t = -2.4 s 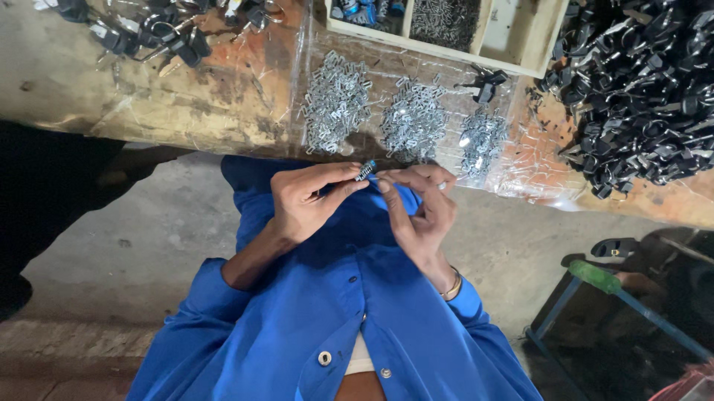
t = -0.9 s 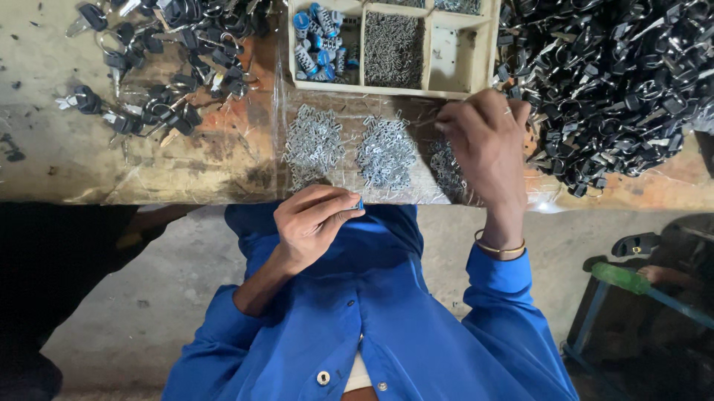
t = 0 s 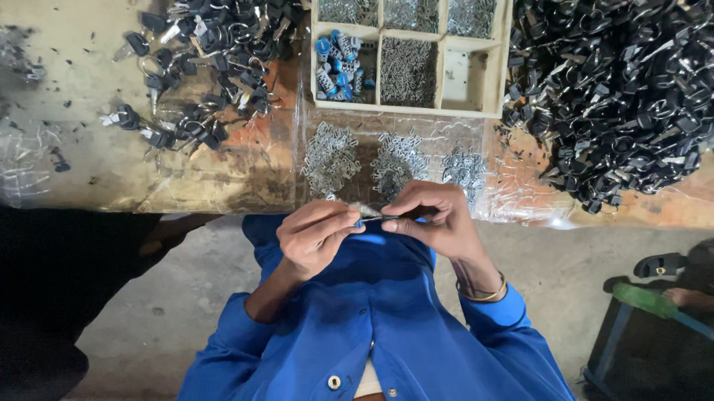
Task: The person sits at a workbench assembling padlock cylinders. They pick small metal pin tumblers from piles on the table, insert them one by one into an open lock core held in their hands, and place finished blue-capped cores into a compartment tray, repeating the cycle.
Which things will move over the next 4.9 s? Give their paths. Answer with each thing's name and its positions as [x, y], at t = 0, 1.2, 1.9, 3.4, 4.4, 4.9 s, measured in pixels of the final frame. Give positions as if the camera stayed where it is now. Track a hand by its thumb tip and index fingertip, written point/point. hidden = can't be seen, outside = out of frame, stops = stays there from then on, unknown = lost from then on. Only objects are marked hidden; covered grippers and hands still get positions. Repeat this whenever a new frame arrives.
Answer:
bunch of black-headed keys: [404, 214] hidden [206, 139] stops
left hand: [359, 225]/[352, 213] [345, 229]/[336, 214] [352, 155]/[346, 145] [383, 86]/[380, 64] [389, 93]/[388, 71] [386, 87]/[386, 64]
right hand: [385, 226]/[386, 214] [438, 206]/[448, 170] [550, 116]/[548, 112] [409, 91]/[417, 84] [405, 83]/[402, 71] [417, 76]/[419, 67]

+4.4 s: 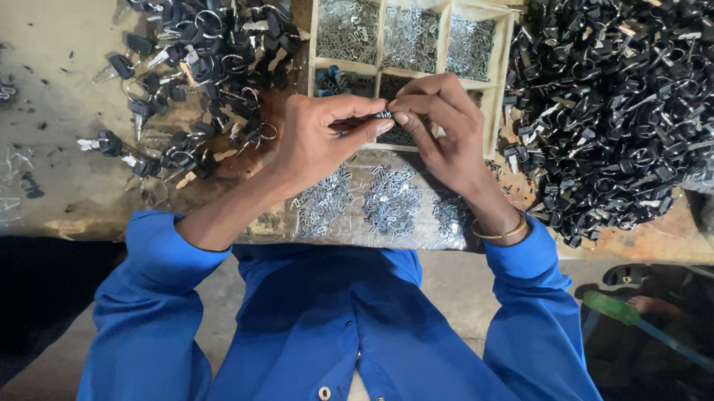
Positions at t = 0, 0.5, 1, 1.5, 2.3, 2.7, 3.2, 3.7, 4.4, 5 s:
blue-capped lock core: [383, 115] [389, 104] [391, 110] [391, 111] [385, 116] [344, 134] [345, 135] [345, 135] [343, 133] [340, 132]
right hand: [399, 115]/[397, 105] [410, 105]/[413, 97] [410, 108]/[413, 99] [412, 106]/[416, 97] [401, 118]/[402, 107] [418, 136]/[398, 110] [406, 127]/[401, 114] [409, 131]/[401, 117] [404, 123]/[398, 111] [407, 118]/[400, 102]

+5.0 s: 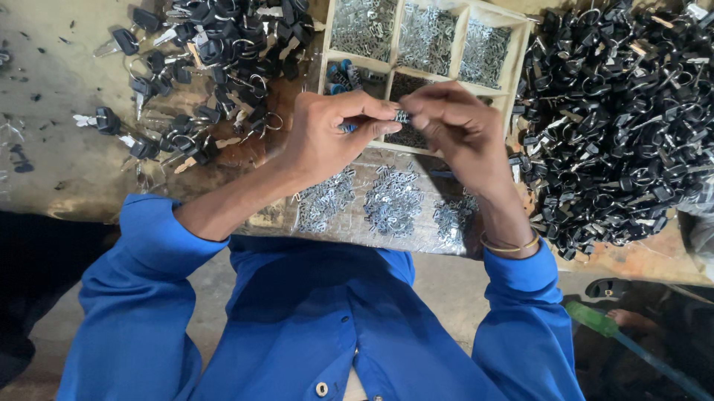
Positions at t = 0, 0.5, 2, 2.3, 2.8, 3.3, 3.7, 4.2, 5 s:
right hand: [416, 119]/[410, 103] [429, 106]/[433, 100] [412, 122]/[406, 112] [414, 114]/[409, 105] [447, 113]/[425, 93] [408, 123]/[411, 103] [421, 109]/[425, 105] [422, 111]/[427, 100] [440, 123]/[418, 92]

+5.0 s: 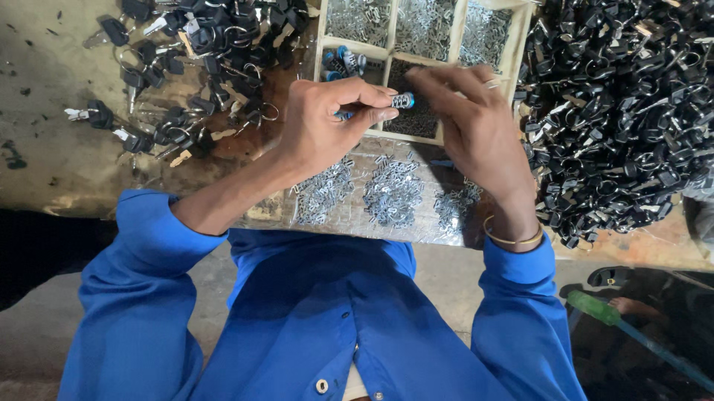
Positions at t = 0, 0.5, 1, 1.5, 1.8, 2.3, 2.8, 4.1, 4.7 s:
blue-capped lock core: [402, 100] [396, 96] [327, 175] [316, 217] [318, 225] [334, 224] [339, 223] [333, 220] [358, 229]
left hand: [387, 110]/[388, 99] [385, 103]/[381, 88] [317, 181]/[316, 163] [313, 233]/[309, 210] [314, 237]/[310, 216] [330, 235]/[327, 216] [334, 234]/[330, 220] [327, 233]/[325, 217] [355, 242]/[350, 225]
right hand: [439, 110]/[417, 78] [461, 172]/[468, 161] [344, 235]/[358, 205] [347, 241]/[361, 204] [343, 242]/[351, 205] [360, 234]/[360, 224] [349, 232]/[361, 226] [356, 236]/[352, 227] [374, 237]/[376, 232]

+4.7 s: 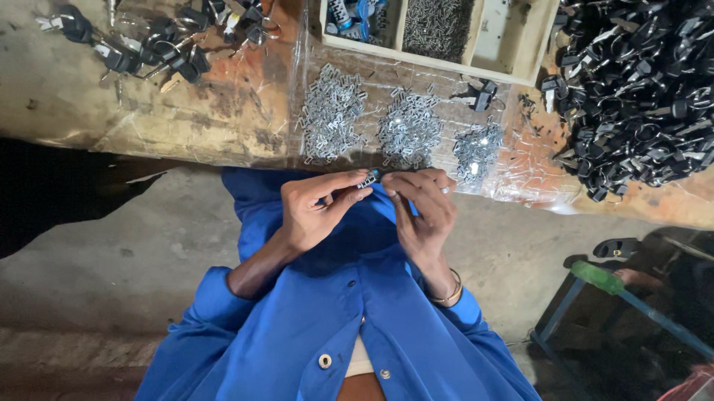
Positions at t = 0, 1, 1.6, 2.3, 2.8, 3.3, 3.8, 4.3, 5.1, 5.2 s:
blue-capped lock core: [368, 179] [382, 195] [372, 188] [368, 185] [371, 182] [374, 183] [350, 181] [338, 175] [352, 177] [356, 176]
left hand: [364, 193]/[360, 175] [376, 204]/[375, 191] [366, 197]/[365, 181] [361, 196]/[360, 180] [367, 194]/[365, 176] [364, 194]/[364, 179] [342, 192]/[342, 175] [330, 188]/[329, 172] [345, 190]/[343, 172] [343, 190]/[345, 173]
right hand: [386, 187]/[389, 179] [415, 199]/[420, 181] [426, 184]/[452, 153] [423, 198]/[446, 176] [398, 202]/[401, 196] [376, 196]/[382, 187] [370, 184]/[375, 163] [361, 184]/[365, 169] [362, 188]/[367, 184] [362, 190]/[371, 187]

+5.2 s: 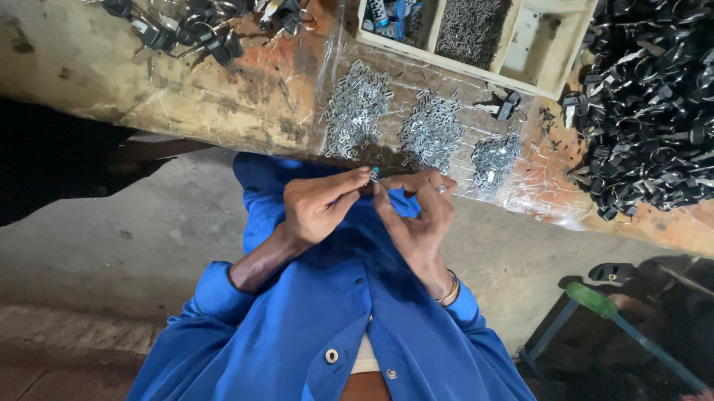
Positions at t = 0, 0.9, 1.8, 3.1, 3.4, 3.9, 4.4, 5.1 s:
blue-capped lock core: [373, 176] [374, 175] [372, 176] [356, 173] [365, 180] [366, 182] [357, 177] [362, 177]
left hand: [358, 189]/[362, 172] [361, 185]/[364, 170] [362, 187]/[362, 171] [348, 186]/[346, 166] [358, 193]/[356, 172] [358, 193]/[358, 173] [348, 190]/[347, 170] [352, 189]/[353, 171]
right hand: [378, 190]/[387, 188] [412, 180]/[415, 173] [383, 187]/[388, 177] [385, 168]/[386, 156] [377, 191]/[381, 176] [374, 197]/[371, 184] [387, 178]/[388, 165] [395, 188]/[395, 181]

